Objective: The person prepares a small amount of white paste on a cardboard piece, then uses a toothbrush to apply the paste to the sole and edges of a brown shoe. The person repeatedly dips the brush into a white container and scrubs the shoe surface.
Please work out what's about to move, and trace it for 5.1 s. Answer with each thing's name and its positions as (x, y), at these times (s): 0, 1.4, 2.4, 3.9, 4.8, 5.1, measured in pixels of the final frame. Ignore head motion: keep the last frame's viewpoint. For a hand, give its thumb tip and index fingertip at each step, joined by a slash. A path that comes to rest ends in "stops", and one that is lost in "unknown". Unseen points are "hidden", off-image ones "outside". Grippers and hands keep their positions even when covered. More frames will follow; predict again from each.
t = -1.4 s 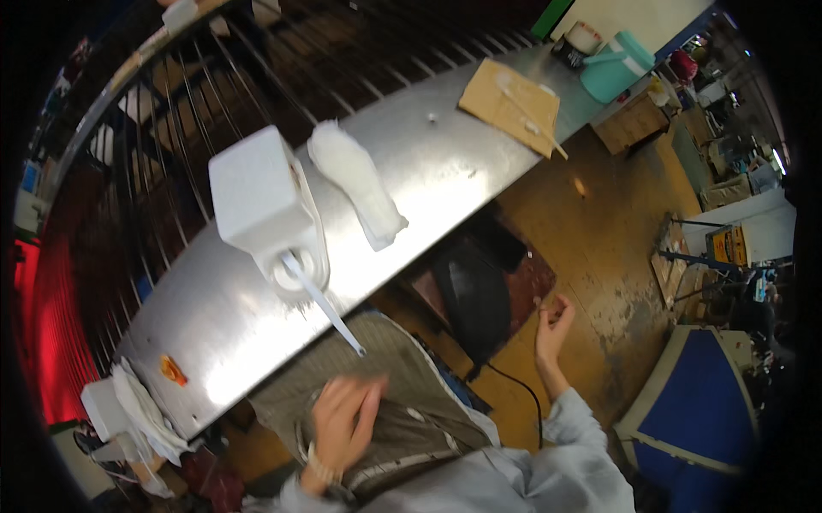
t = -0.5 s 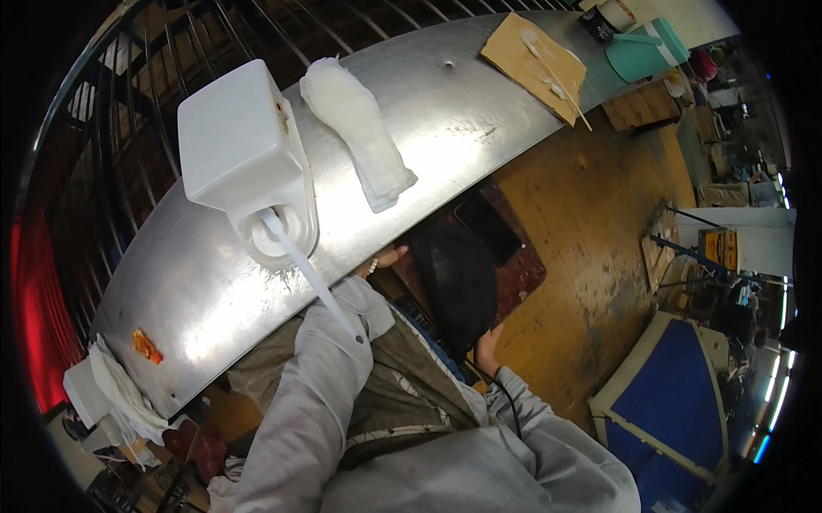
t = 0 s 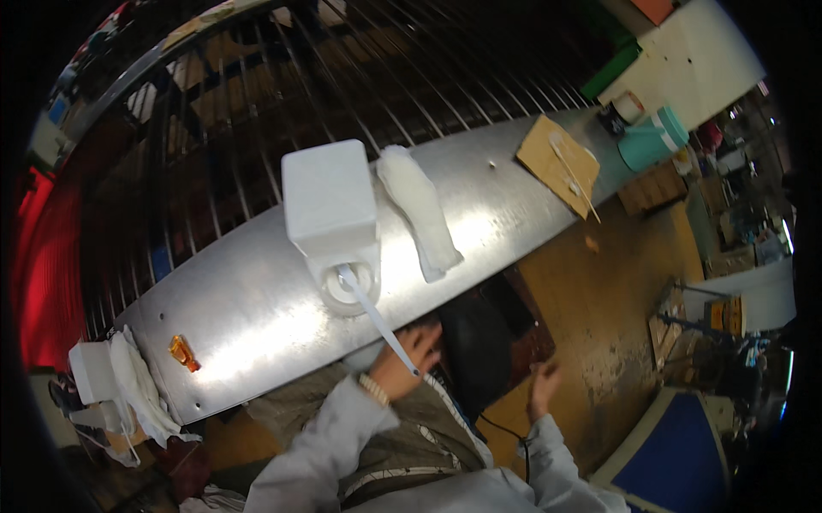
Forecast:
white plastic glue container: (333, 218) (276, 209) (311, 213) (292, 256) stops
left hand: (435, 355)/(437, 328) (291, 382)/(272, 363) (355, 331)/(354, 326) (66, 435)/(63, 432) (62, 419)/(58, 419) (60, 419)/(55, 416)
right hand: (535, 361)/(548, 357) (283, 224)/(214, 164) (326, 244)/(272, 123) (513, 318)/(511, 315) (424, 329)/(426, 315) (444, 349)/(449, 333)

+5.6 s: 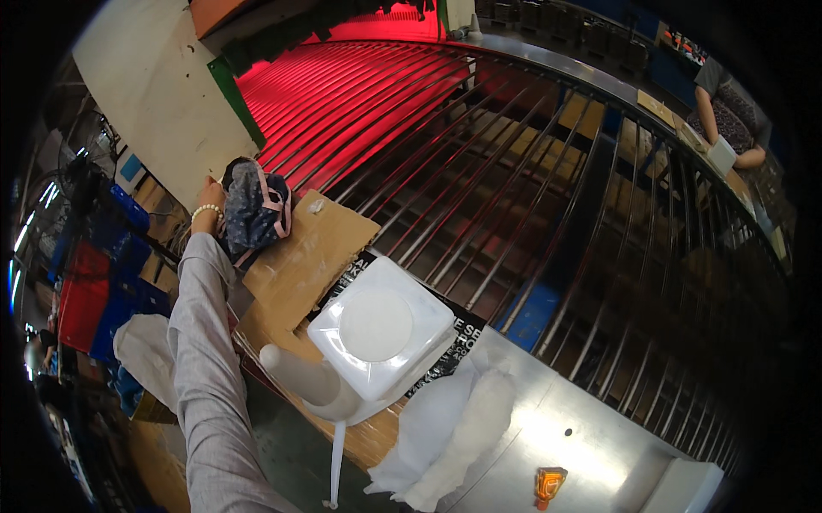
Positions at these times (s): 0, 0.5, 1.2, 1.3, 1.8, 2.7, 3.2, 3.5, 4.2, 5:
white plastic glue container: (685, 491) (685, 491) (685, 491) (685, 491) (685, 491) outside (677, 508) (678, 504) (685, 509) (682, 502)
yellow tape-wrapped ridged block: (211, 156) (183, 115) hidden hidden hidden (677, 455) (685, 436) (683, 430) (673, 445) (686, 431)
left hand: (218, 190)/(218, 190) (161, 161)/(157, 157) unknown

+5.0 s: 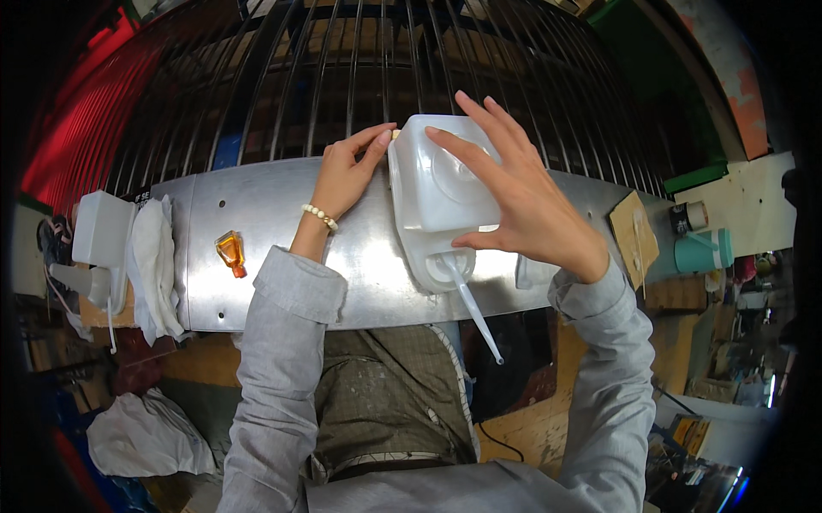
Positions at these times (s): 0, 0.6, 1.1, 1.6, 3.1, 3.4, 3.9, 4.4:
white plastic glue container: (443, 195) (466, 232) (466, 210) (463, 213) (452, 192) stops
white toothbrush: (475, 312) (474, 312) (464, 312) (493, 292) (498, 267) stops
yellow tape-wrapped ridged block: (396, 136) hidden hidden hidden (394, 145) (405, 150) (417, 137) (406, 130)
left hand: (390, 136)/(391, 126) (518, 163)/(509, 123) (493, 169)/(502, 130) (496, 165)/(501, 128) (377, 133)/(378, 108) (402, 138)/(408, 127) (407, 137)/(407, 125) (402, 135)/(400, 115)
right hand: (465, 227)/(433, 138) (483, 326)/(499, 323) (462, 332)/(471, 317) (506, 313)/(504, 289) (483, 234)/(491, 139) (486, 224)/(450, 123) (487, 234)/(455, 131) (475, 228)/(445, 132)

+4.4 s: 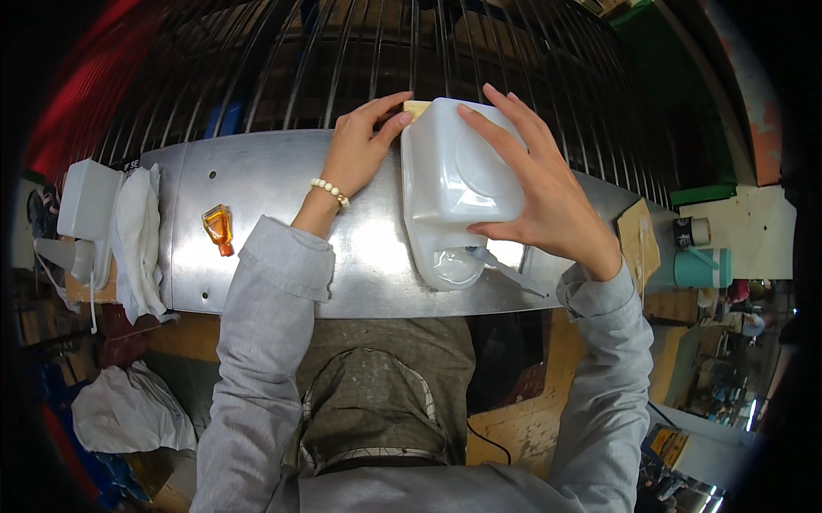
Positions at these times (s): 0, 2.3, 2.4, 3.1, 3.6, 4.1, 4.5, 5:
white plastic glue container: (459, 186) (466, 214) (467, 212) (465, 209) (463, 209) (470, 203) stops
white toothbrush: (511, 273) (498, 315) (512, 314) (490, 326) (529, 305) (526, 302) (641, 231) (649, 243)
yellow tape-wrapped ridged block: (415, 110) (403, 124) stops
brown cardboard piece: (638, 244) (638, 244) (638, 244) (638, 244) (638, 244) (638, 244) (644, 246) (602, 234)
thin wooden stick: (643, 256) (643, 256) (643, 256) (643, 256) (643, 256) (643, 256) (643, 256) (619, 250)
left hand: (411, 115)/(410, 94) (457, 254)/(475, 242) (451, 253)/(472, 237) (439, 246)/(460, 225) (428, 239)/(449, 222) (419, 232)/(437, 209) (515, 353)/(540, 346) (550, 340)/(568, 323)
right hand: (482, 223)/(462, 116) (510, 324)/(513, 297) (520, 323)/(525, 290) (507, 327)/(502, 312) (530, 322)/(525, 300) (532, 313)/(515, 303) (632, 235)/(633, 230) (630, 254)/(622, 250)

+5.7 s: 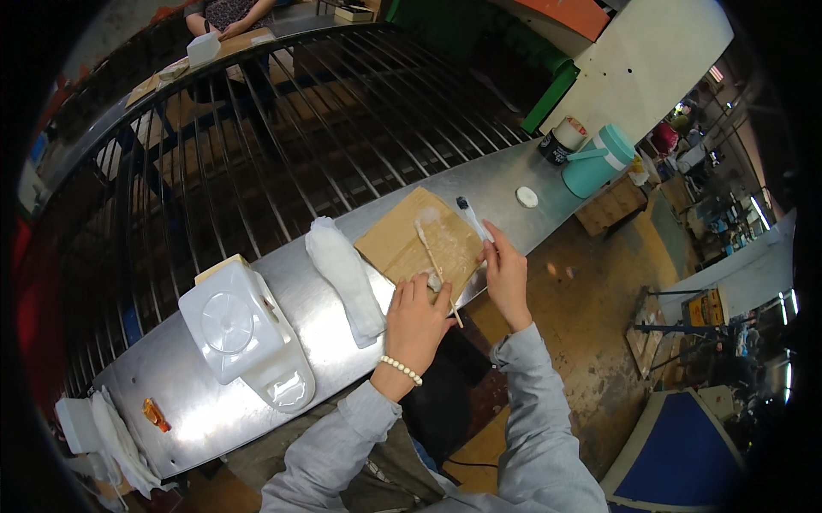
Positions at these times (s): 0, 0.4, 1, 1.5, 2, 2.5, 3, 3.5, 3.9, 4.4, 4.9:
white toothbrush: (478, 224) (461, 246) (470, 279) (480, 260) (475, 233) (472, 217) (465, 257) (496, 227) (467, 232) (475, 259) (465, 243)
left hand: (451, 326)/(448, 284) (446, 318)/(445, 285) (454, 306)/(443, 287) (455, 296)/(441, 273) (451, 302)/(442, 275) (455, 305)/(446, 275) (450, 303)/(447, 275) stops
right hand: (484, 244)/(484, 227) (467, 269)/(464, 247) (484, 296)/(475, 284) (487, 273)/(483, 263) (487, 251)/(482, 232) (478, 231)/(480, 210) (467, 275)/(465, 262) (510, 244)/(499, 229) (474, 256)/(473, 240) (486, 278)/(482, 262) (467, 221)/(463, 231)

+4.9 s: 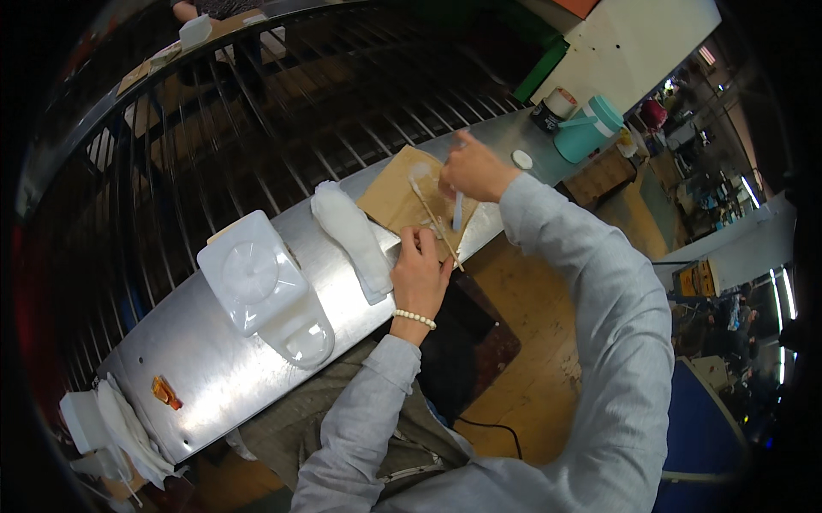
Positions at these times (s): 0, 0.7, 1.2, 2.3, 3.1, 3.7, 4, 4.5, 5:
white toothbrush: (459, 205) (495, 170) (487, 208) (490, 221) (483, 212) (448, 196) (457, 171) (497, 185) (479, 223)
brown cardboard piece: (414, 199) (422, 200) (422, 199) (425, 199) (431, 206) stops
left hand: (448, 258)/(431, 238) (448, 261)/(449, 245) (450, 262)/(449, 248) (450, 260)/(451, 245) (455, 266)/(452, 248) (450, 249)/(448, 240) stops
right hand: (460, 184)/(456, 194) (509, 176)/(506, 170) (499, 209)/(495, 205) (498, 219)/(494, 214) (502, 234)/(498, 229) (470, 200)/(462, 193) (477, 183)/(471, 173) (514, 198)/(510, 190) (503, 227)/(499, 217)

